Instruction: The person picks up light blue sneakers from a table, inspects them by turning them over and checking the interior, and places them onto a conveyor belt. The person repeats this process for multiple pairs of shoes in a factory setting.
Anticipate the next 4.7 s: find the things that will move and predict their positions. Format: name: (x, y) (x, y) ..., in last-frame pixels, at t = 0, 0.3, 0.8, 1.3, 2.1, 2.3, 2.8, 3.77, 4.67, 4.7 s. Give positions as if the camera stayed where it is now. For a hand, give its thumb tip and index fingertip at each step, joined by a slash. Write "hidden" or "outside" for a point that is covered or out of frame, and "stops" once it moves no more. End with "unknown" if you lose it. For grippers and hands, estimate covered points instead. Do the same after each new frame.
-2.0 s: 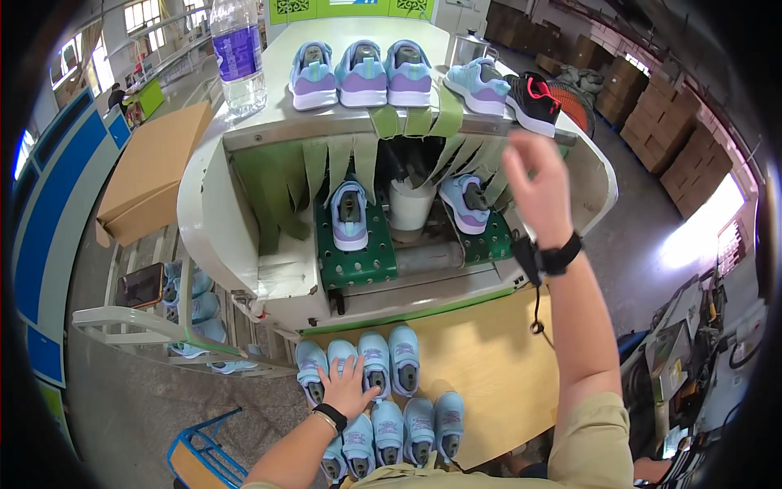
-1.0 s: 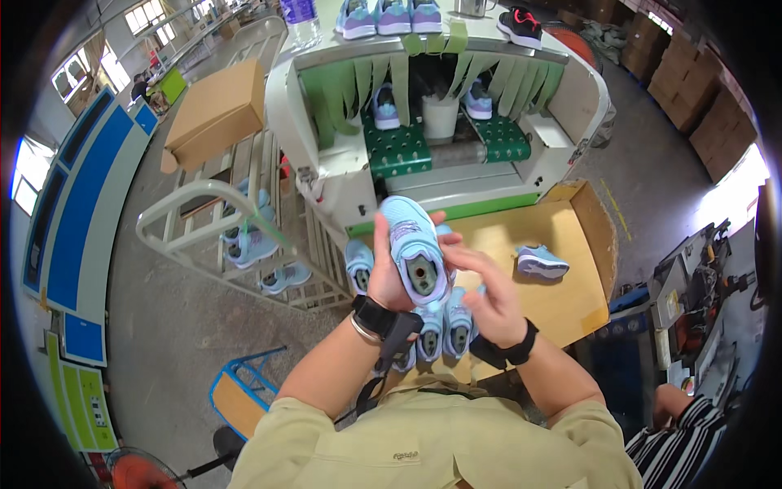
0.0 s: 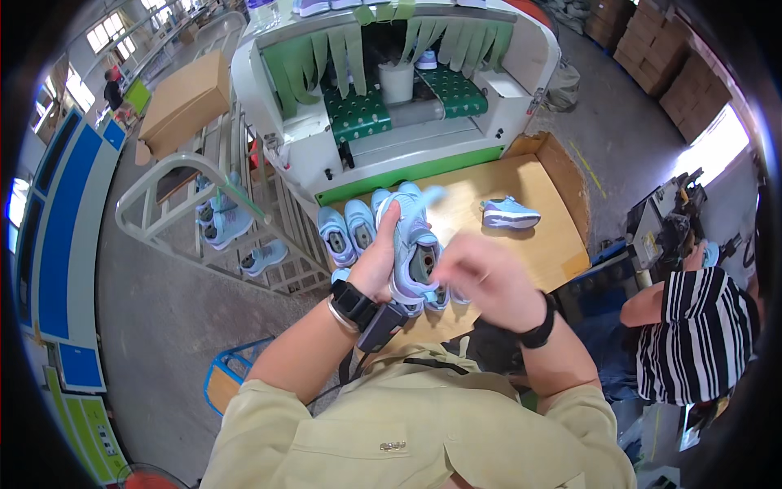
light blue sneaker: (412, 248) (415, 254) (428, 273) (418, 261) (422, 275) (421, 273) (417, 270) (399, 260) (394, 236) (393, 236)
left hand: (392, 197)/(434, 223) (390, 202)/(440, 221) (408, 223)/(454, 253) (397, 218)/(443, 233) (404, 224)/(441, 260) (407, 227)/(444, 252) (406, 226)/(440, 246) (369, 224)/(423, 228) (361, 209)/(409, 206) (359, 209)/(407, 205)
right hand: (435, 278)/(440, 270) (437, 259)/(438, 238) (454, 218)/(452, 225) (444, 257)/(438, 236) (448, 256)/(441, 251) (451, 259)/(446, 258) (435, 284)/(436, 266) (433, 258)/(435, 264) (425, 292)/(427, 266) (425, 290)/(426, 266)

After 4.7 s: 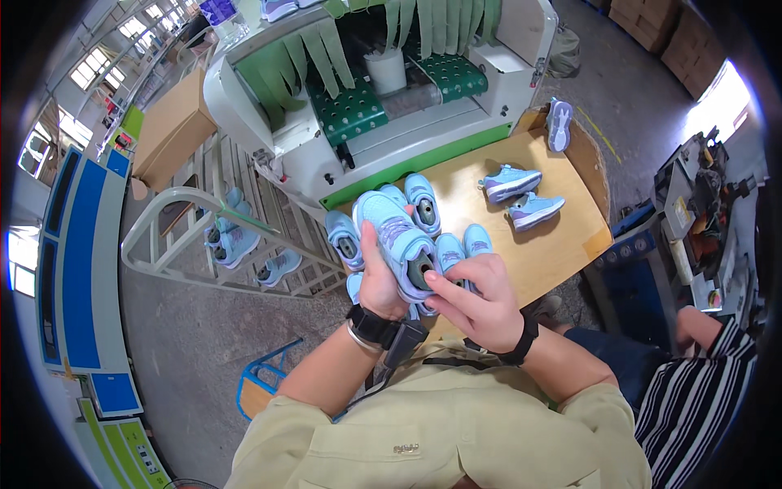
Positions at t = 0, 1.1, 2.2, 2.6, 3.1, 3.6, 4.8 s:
light blue sneaker: (397, 246) (473, 202) (466, 223) (468, 223) (467, 223) (464, 227) (464, 230)
left hand: (357, 222)/(409, 208) (480, 255)/(475, 260) (475, 269)/(472, 276) (474, 269)/(470, 278) (473, 271)/(470, 278) (470, 274)/(465, 280) (471, 278)/(466, 282)
right hand: (436, 302)/(433, 281) (467, 252)/(493, 184) (463, 269)/(485, 204) (462, 269)/(485, 205) (462, 269)/(485, 207) (461, 273)/(481, 211) (462, 276)/(482, 214)

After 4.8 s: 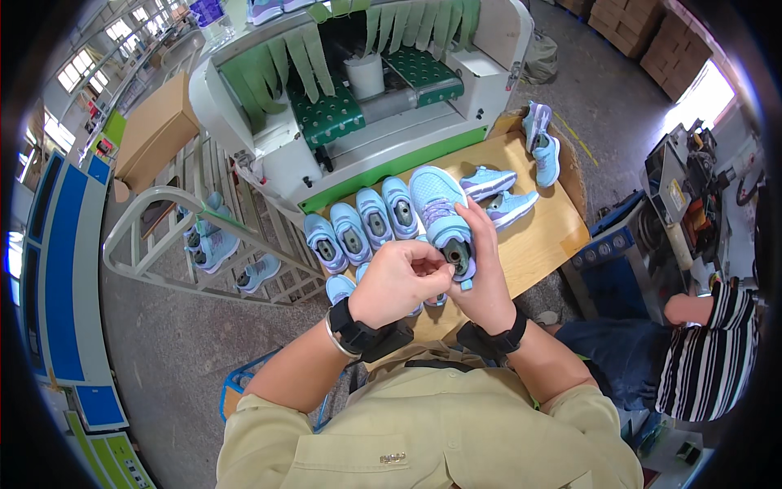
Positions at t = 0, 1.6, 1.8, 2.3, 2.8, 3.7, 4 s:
light blue sneaker: (442, 222) (439, 212) (438, 184) (404, 21) outside stops
left hand: (451, 270)/(447, 275) (399, 259)/(407, 262) (376, 253)/(382, 258) (330, 224)/(334, 235) (301, 181)/(315, 197) (393, 279)/(393, 274) (393, 293)/(392, 285)
right hand: (442, 270)/(459, 207) (436, 259)/(455, 195) (437, 228)/(451, 165) (404, 39)/(423, 13) (383, 21)/outside (550, 256)/(550, 259) (523, 222)/(539, 230)

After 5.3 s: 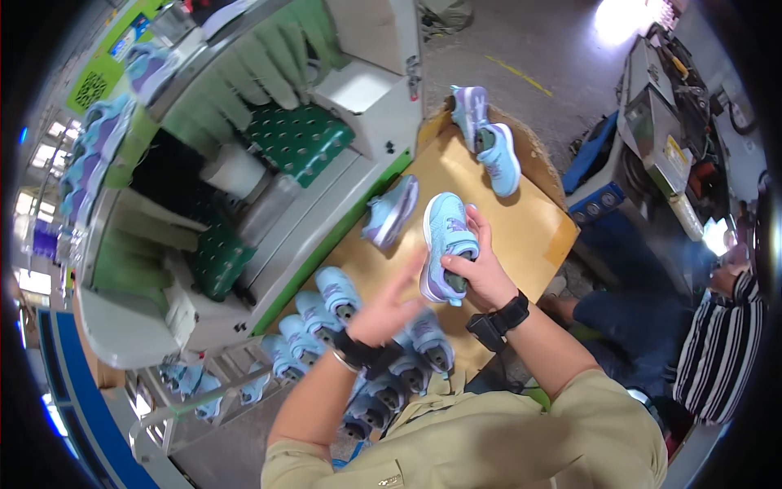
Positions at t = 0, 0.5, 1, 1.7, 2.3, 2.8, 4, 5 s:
light blue sneaker: (391, 211) (385, 217) (190, 248) (193, 222) (160, 190) stops
light blue sneaker: hidden hidden (484, 303) (484, 303) (466, 298) (464, 307) (457, 311) (256, 124)
light blue sneaker: (448, 247) (459, 242) (249, 138) (245, 129) (245, 129) (245, 129) (245, 129) hidden
light blue sneaker: hidden hidden hidden (471, 235) (471, 235) (462, 225) (188, 234) (181, 230)
light blue sneaker: hidden hidden hidden hidden (738, 228) (738, 228) (738, 228) (446, 238)
left hand: (420, 291)/(406, 243) (385, 240)/(357, 215) (224, 272)/(188, 242) (220, 229)/(181, 232) (427, 357)/(407, 320) (423, 359)/(412, 322) (216, 248)/(180, 246) (352, 382)/(325, 353)
right hand: (442, 263)/(462, 215) (464, 269)/(471, 224) (288, 144)/(296, 104) (428, 361)/(418, 343) (476, 323)/(476, 291) (456, 231)/(478, 222) (469, 334)/(477, 295) (459, 251)/(453, 208)

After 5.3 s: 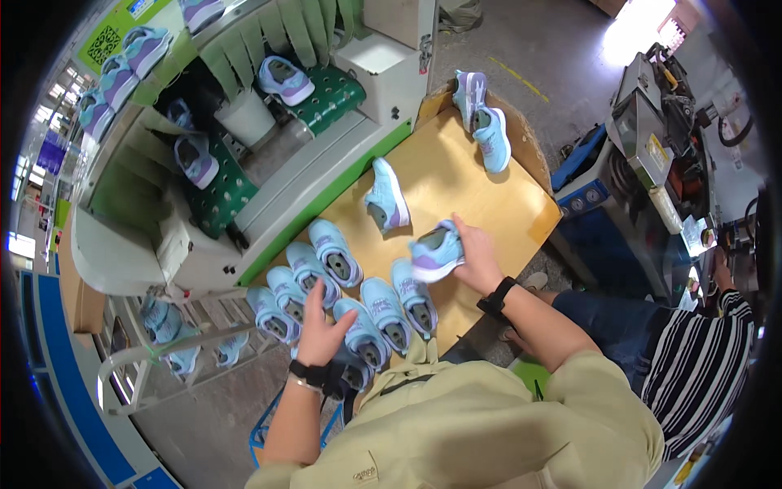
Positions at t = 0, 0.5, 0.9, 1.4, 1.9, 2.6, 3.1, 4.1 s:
light blue sneaker: (387, 197) (384, 192) (419, 185) (291, 84) (282, 68) stops
light blue sneaker: (491, 138) (491, 138) (491, 138) (491, 138) (491, 138) (491, 138) (494, 139) (273, 243)
light blue sneaker: (437, 252) (319, 328) (189, 193) (196, 163) stops
light blue sneaker: hidden hidden hidden hidden (524, 221) (420, 169) (443, 242) (434, 209)
left hand: (355, 318)/(322, 280) (316, 331)/(299, 302) (225, 208)/(188, 203) (276, 257)/(228, 231) (315, 313)/(273, 292) (316, 315)/(271, 294) (315, 324)/(274, 301) (276, 260)/(259, 242)
right hand: (451, 260)/(451, 217) (383, 245)/(370, 211) (420, 207)/(440, 180) (316, 111)/(328, 67) (442, 300)/(440, 287) (446, 184)/(446, 155) (494, 166)/(512, 149) (413, 231)/(445, 198)

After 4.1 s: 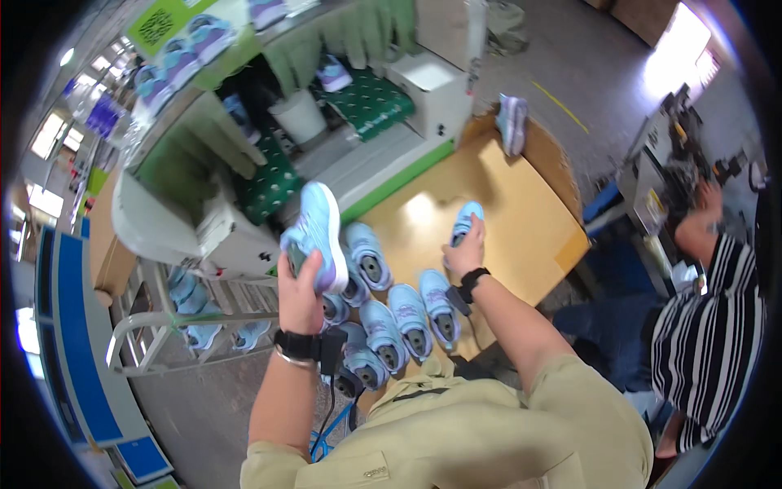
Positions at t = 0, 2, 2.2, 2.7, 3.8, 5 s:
light blue sneaker: (315, 237) (244, 149) (244, 149) (244, 149) hidden hidden
light blue sneaker: (466, 226) (334, 79) (334, 79) (334, 79) hidden hidden
light blue sneaker: hidden (335, 232) (341, 265) (347, 311) (247, 161) (247, 161)
left hand: (315, 254)/(299, 236) (308, 252)/(313, 217) (300, 300)/(305, 239) (333, 358)/(300, 299) (360, 310)/(331, 276) (360, 329)/(326, 284)
right hand: (443, 245)/(476, 217) (436, 297)/(437, 284) (430, 259)/(415, 247) (429, 268)/(432, 268) (355, 143)/(365, 104) (508, 114)/(526, 92)

